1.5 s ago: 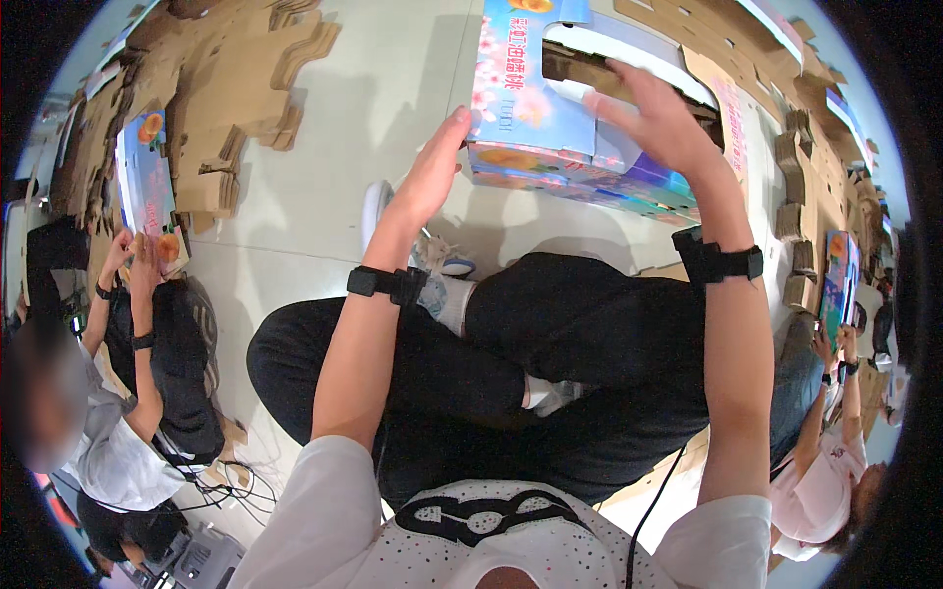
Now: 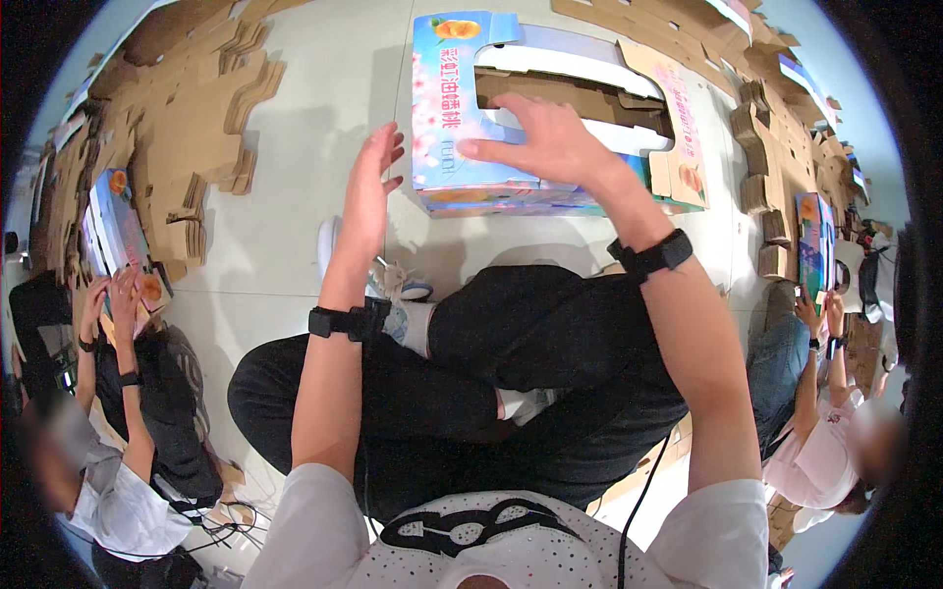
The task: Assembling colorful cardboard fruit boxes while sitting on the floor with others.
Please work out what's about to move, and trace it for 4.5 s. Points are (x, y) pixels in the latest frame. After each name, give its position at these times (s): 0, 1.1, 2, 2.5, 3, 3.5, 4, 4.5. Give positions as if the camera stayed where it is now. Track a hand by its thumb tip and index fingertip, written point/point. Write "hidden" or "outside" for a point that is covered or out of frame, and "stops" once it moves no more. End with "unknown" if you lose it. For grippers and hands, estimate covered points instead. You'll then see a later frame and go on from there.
colorful cardboard peach box: (557, 112) (509, 126) (502, 130) (484, 118) (502, 117) (479, 73) (477, 41) (481, 31)
colorful cardboard peach box: (530, 205) (530, 205) (530, 205) (530, 205) (530, 205) (530, 205) (530, 205) (533, 146)
left hand: (381, 134)/(398, 130) (374, 131)/(371, 126) (416, 143)/(386, 123) (377, 129)/(397, 120) (387, 129)/(425, 137) (372, 134)/(398, 134) (381, 99)/(396, 102) (347, 109)/(359, 114)
right hand: (471, 151)/(501, 107) (554, 177)/(572, 87) (594, 227)/(540, 106) (549, 223)/(529, 137) (486, 259)/(500, 178) (449, 200)/(467, 131) (458, 142)/(475, 79) (655, 40)/(631, 50)

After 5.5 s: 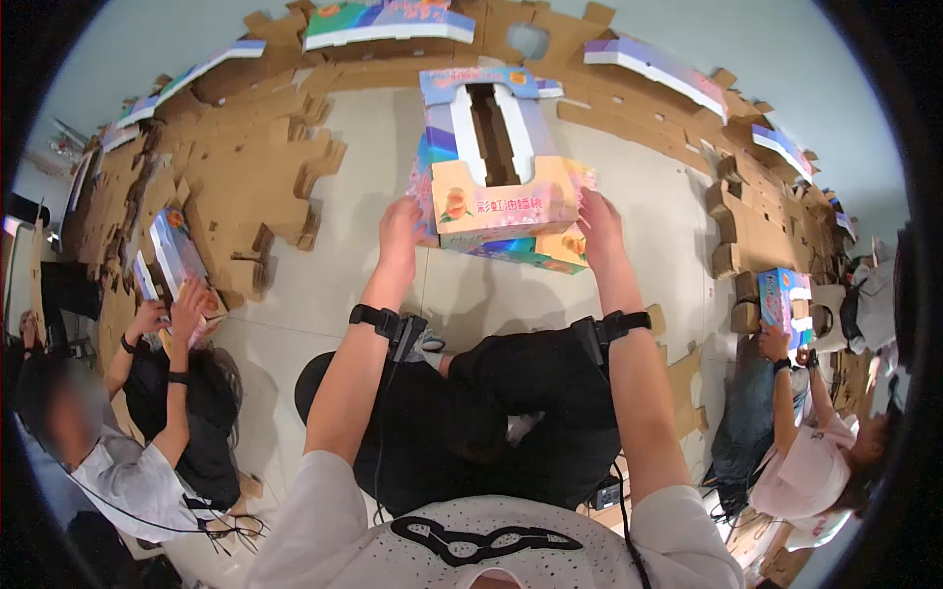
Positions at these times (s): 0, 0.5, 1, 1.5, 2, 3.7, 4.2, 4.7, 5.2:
colorful cardboard peach box: (495, 155) (491, 164) (497, 197) (498, 204) (488, 198) (497, 192) (485, 186) (487, 188) (497, 195)
colorful cardboard peach box: (508, 243) (481, 257) stops
left hand: (409, 201)/(412, 199) (442, 208)/(438, 199) (405, 192)/(422, 181) (432, 209)/(435, 200) (434, 209)/(429, 195) (489, 254)/(491, 253) (366, 206)/(359, 205) (395, 207)/(386, 213) (417, 210)/(407, 240)
right hand: (588, 190)/(586, 193) (545, 195)/(563, 194) (556, 201)/(586, 210) (541, 210)/(573, 187) (534, 210)/(572, 181) (506, 244)/(525, 191) (547, 244)/(541, 189) (536, 247)/(538, 194) (536, 245)/(539, 195)

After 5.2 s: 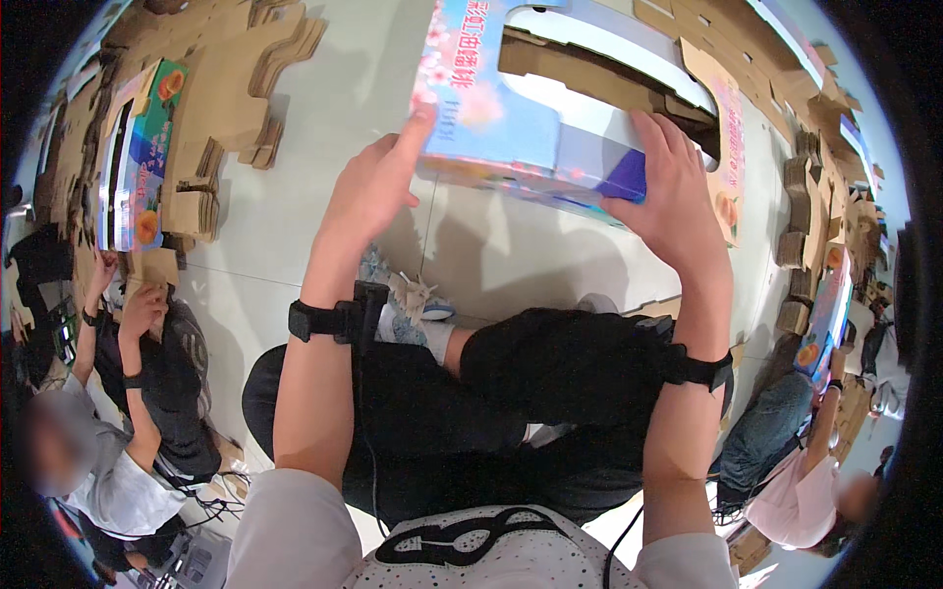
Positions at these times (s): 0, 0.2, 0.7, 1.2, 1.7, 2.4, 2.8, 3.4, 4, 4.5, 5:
colorful cardboard peach box: (575, 100) (587, 109) (583, 110) (585, 112) (585, 115) (583, 112) (581, 114) (594, 113) (596, 119) (592, 123) (600, 131)
left hand: (427, 110)/(409, 152) (443, 116)/(425, 156) (444, 115)/(431, 135) (446, 110)/(436, 149) (453, 113)/(451, 149) (460, 118)/(457, 149) (453, 113)/(455, 138) (471, 131)/(449, 131) (449, 125)/(449, 132) (443, 107)/(420, 100) (462, 115)/(441, 116)
right hand: (618, 192)/(638, 116) (619, 200)/(634, 118) (617, 194)/(630, 115) (625, 194)/(637, 115) (600, 198)/(624, 110) (617, 194)/(620, 110) (620, 188)/(624, 103) (614, 189)/(636, 102) (610, 189)/(643, 118) (594, 175)/(642, 105) (728, 184)/(754, 170)

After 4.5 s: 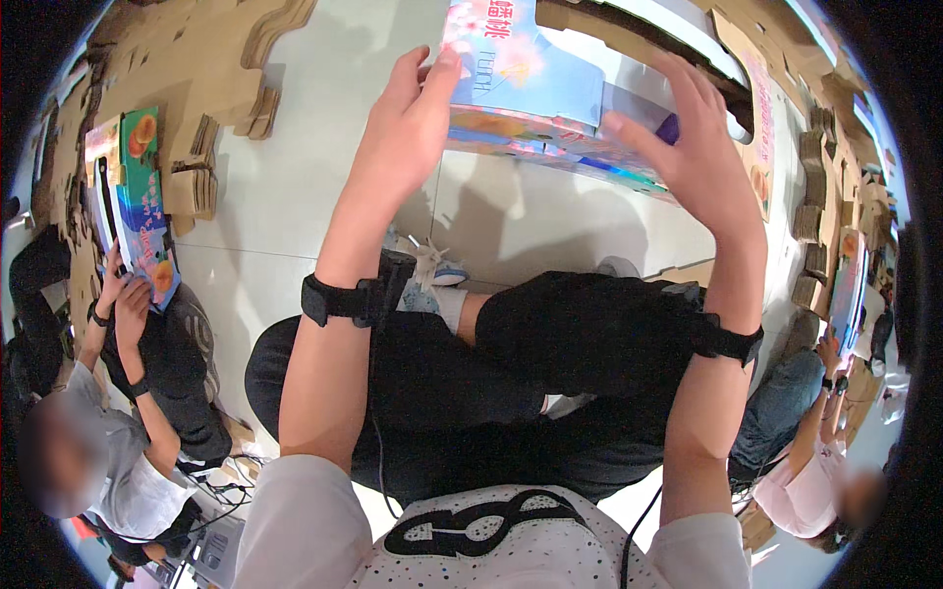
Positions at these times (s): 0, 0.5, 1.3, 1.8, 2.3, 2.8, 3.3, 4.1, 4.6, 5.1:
colorful cardboard peach box: (611, 74) (618, 86) (592, 76) (610, 72) (622, 70) (617, 63) (607, 49) (602, 66) (627, 50) (631, 56)
left hand: (449, 55)/(423, 54) (470, 64)/(446, 70) (418, 57)/(415, 85) (435, 63)/(431, 77) (430, 59)/(431, 75) (399, 45)/(395, 42) (403, 47)/(380, 35) (472, 83)/(454, 77) (494, 85)/(496, 100) (513, 81)/(495, 83)
right hand: (616, 129)/(663, 59) (750, 149)/(773, 137) (715, 99)/(755, 102) (640, 94)/(673, 59) (624, 162)/(642, 62) (625, 163)/(659, 44) (640, 137)/(667, 52) (601, 151)/(660, 77) (633, 62)/(675, 48) (601, 198)/(633, 67)

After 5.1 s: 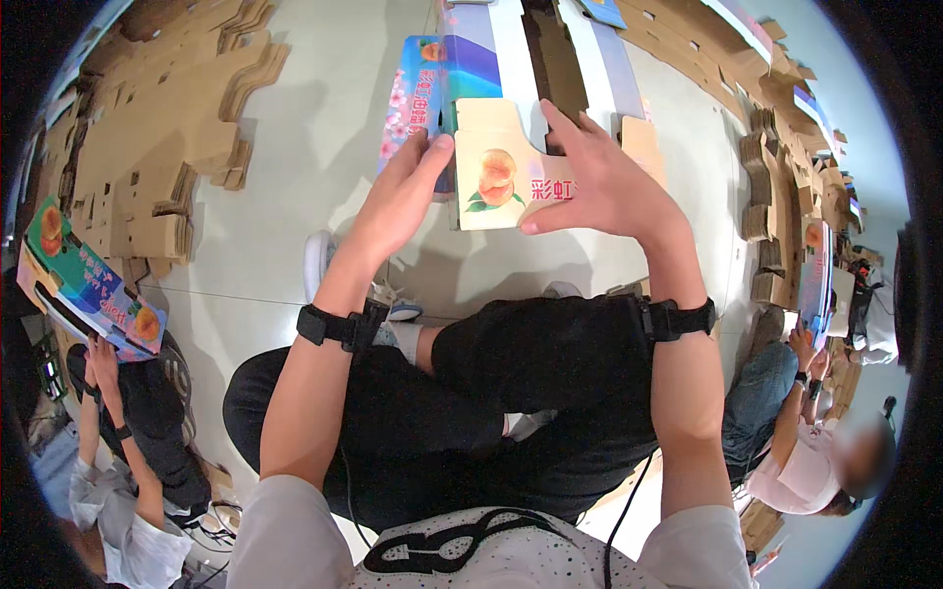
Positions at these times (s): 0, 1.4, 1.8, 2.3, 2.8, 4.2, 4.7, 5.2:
colorful cardboard peach box: (548, 96) (530, 92) (512, 98) (494, 104) (495, 114) (577, 153) (569, 89) (521, 96)
left hand: (445, 132)/(435, 134) (435, 133)/(431, 128) (428, 130)/(427, 126) (396, 134)/(401, 127) (395, 135)/(402, 131) (521, 212)/(501, 175) (390, 128)/(390, 137) (391, 127)/(389, 131)
right hand: (529, 226)/(552, 106) (558, 132)/(601, 88) (535, 113)/(591, 84) (561, 83)/(566, 97) (587, 96)/(578, 99) (502, 136)/(541, 109) (574, 163)/(608, 74) (556, 195)/(565, 101)

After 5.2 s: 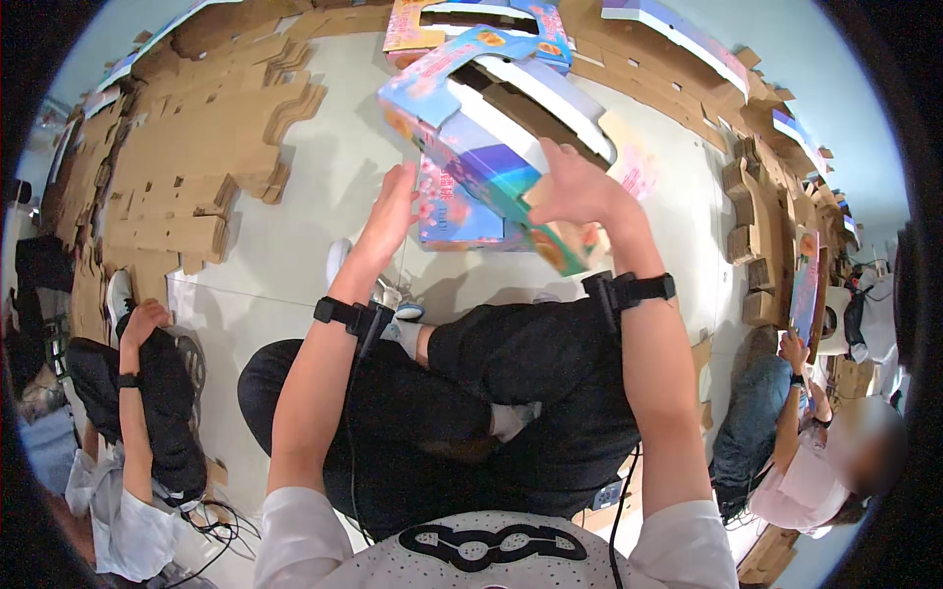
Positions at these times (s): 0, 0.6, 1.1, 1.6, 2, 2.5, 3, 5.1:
colorful cardboard peach box: (508, 140) (521, 148) (543, 168) (553, 174) (549, 183) (544, 178) (561, 172) (586, 160)
colorful cardboard peach box: (479, 27) (479, 27) (479, 27) (479, 27) (496, 44) (465, 47) (416, 83) (411, 164)
left hand: (407, 161)/(406, 167) (362, 155)/(372, 160) (433, 178)/(428, 188) (395, 74)/(379, 77) (436, 71)/(448, 33) (394, 88)/(410, 54) (377, 157)/(374, 113) (392, 251)/(404, 202)
right hand: (535, 218)/(545, 143) (548, 203)/(541, 132) (521, 249)/(517, 165) (516, 257)/(509, 186) (511, 264)/(508, 195) (503, 259)/(498, 190) (515, 249)/(511, 166) (544, 236)/(522, 146)

